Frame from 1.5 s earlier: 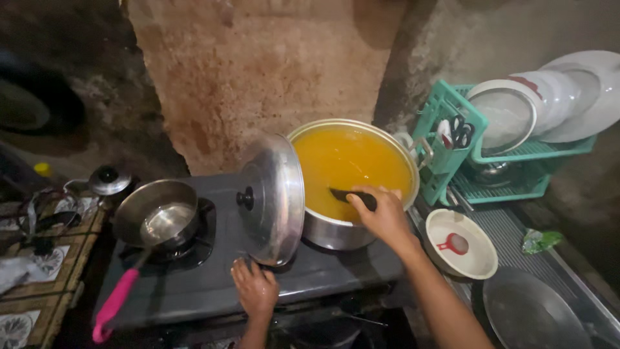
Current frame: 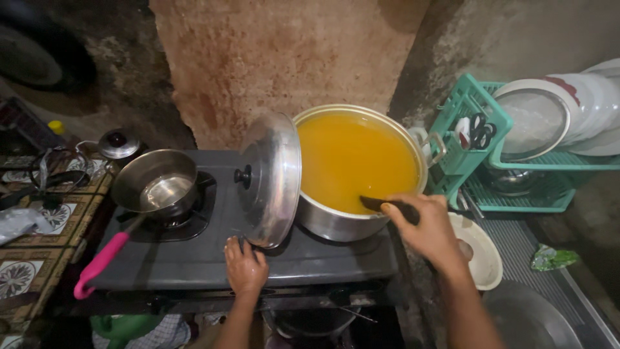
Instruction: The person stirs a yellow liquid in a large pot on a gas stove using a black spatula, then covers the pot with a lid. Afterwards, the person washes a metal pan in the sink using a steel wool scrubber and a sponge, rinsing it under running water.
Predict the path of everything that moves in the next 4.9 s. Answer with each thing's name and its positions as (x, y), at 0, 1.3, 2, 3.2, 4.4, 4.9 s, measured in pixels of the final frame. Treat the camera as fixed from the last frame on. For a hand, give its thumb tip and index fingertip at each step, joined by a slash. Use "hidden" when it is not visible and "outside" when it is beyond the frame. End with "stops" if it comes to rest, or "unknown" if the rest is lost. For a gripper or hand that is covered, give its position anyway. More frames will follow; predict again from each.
black spatula: (380, 206) (392, 187) (378, 196) (396, 181) (344, 181) (380, 167)
left hand: (256, 251)/(245, 240) (256, 253)/(244, 240) (305, 265)/(298, 252) (306, 263)/(290, 238) stops
right hand: (385, 207)/(389, 199) (395, 191)/(400, 183) (381, 198)/(387, 192) (400, 183)/(406, 176) (346, 183)/(352, 175) (385, 165)/(390, 161)

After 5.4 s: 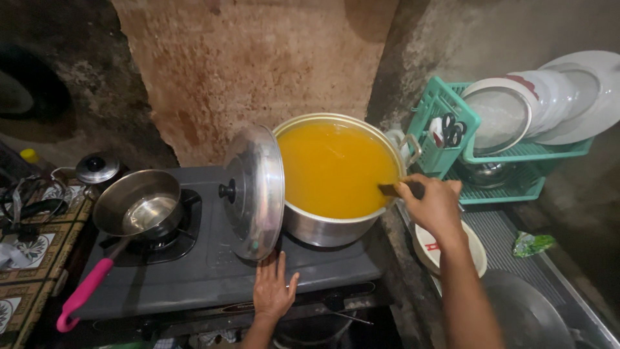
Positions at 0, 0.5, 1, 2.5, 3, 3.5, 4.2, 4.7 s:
black spatula: (393, 190) (364, 207) (339, 187) (345, 203) (348, 179) (393, 187) (365, 206) (345, 206)
right hand: (397, 186)/(402, 183) (371, 203)/(375, 196) (343, 189)/(348, 182) (351, 205)/(356, 195) (352, 182)/(356, 175) (397, 186)/(403, 180) (375, 202)/(379, 195) (353, 208)/(355, 199)

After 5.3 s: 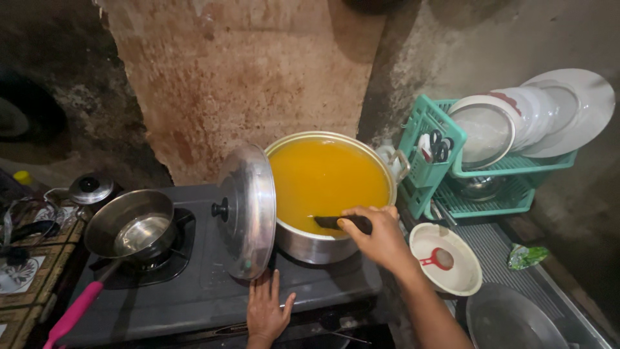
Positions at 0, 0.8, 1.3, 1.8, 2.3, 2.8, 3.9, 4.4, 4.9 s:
black spatula: (334, 222) (326, 222) (326, 220) (332, 203) (371, 193) (385, 204) (324, 215) (354, 198) (379, 210)
right hand: (342, 225)/(345, 216) (329, 227)/(333, 216) (328, 226)/(332, 215) (334, 208)/(339, 200) (374, 191)/(381, 186) (386, 206)/(392, 201) (328, 216)/(333, 209) (358, 199)/(364, 193) (381, 211)/(387, 204)

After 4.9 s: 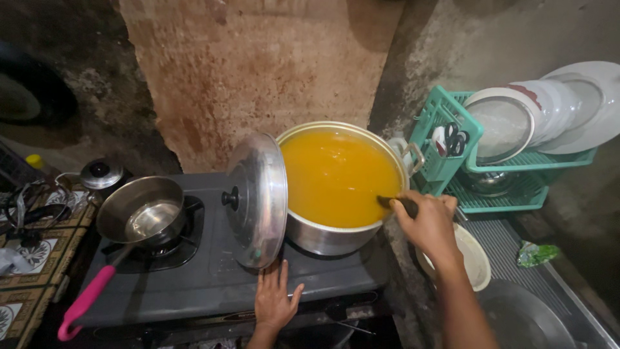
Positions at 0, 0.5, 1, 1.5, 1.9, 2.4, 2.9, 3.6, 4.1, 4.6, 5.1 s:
black spatula: (391, 203) (359, 217) (335, 195) (377, 189) (378, 209) (338, 208) (357, 186) (377, 211) (341, 207) (372, 196) (359, 208)
left hand: (302, 285)/(283, 259) (302, 285)/(283, 260) (302, 287)/(283, 261) (302, 288)/(282, 262) (301, 287)/(281, 261) (301, 288)/(281, 262) (301, 289)/(281, 262) (302, 289)/(282, 262) (301, 291)/(284, 264) (305, 293)/(286, 264) (304, 307)/(289, 268)
right hand: (394, 204)/(399, 197) (365, 216)/(368, 208) (336, 200)/(340, 191) (379, 191)/(386, 183) (380, 208)/(384, 198) (340, 212)/(345, 202) (361, 189)/(367, 182) (379, 210)/(383, 203) (341, 213)/(344, 202) (370, 201)/(377, 194) (361, 211)/(368, 205)

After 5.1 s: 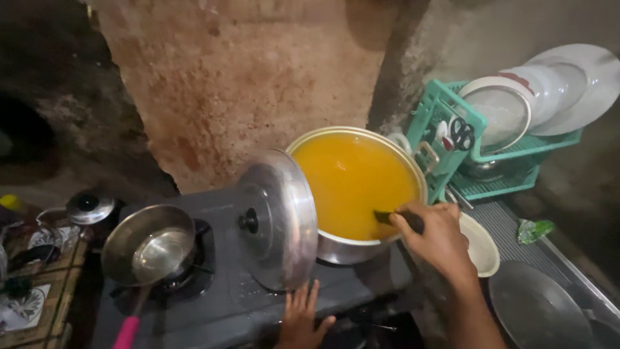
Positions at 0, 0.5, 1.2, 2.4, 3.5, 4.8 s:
black spatula: (390, 218) (354, 211) (420, 199) (383, 210) (429, 218) (432, 211)
right hand: (394, 221)/(398, 214) (357, 219)/(359, 208) (427, 207)/(425, 196) (392, 216)/(391, 204) (442, 203)/(442, 202) (436, 218)/(440, 206)

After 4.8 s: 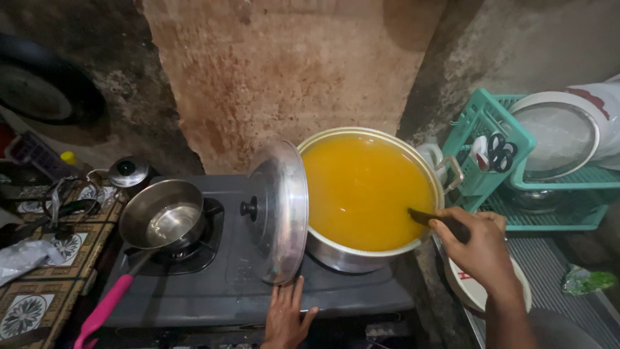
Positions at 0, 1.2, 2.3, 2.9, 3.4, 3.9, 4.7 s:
black spatula: (429, 220) (375, 212) (405, 235) (367, 212) (402, 206) (415, 228) (372, 209)
right hand: (432, 228)/(439, 217) (378, 220)/(384, 209) (414, 241)/(417, 228) (368, 221)/(374, 209) (403, 214)/(415, 201) (421, 233)/(426, 221) (372, 218)/(378, 206)

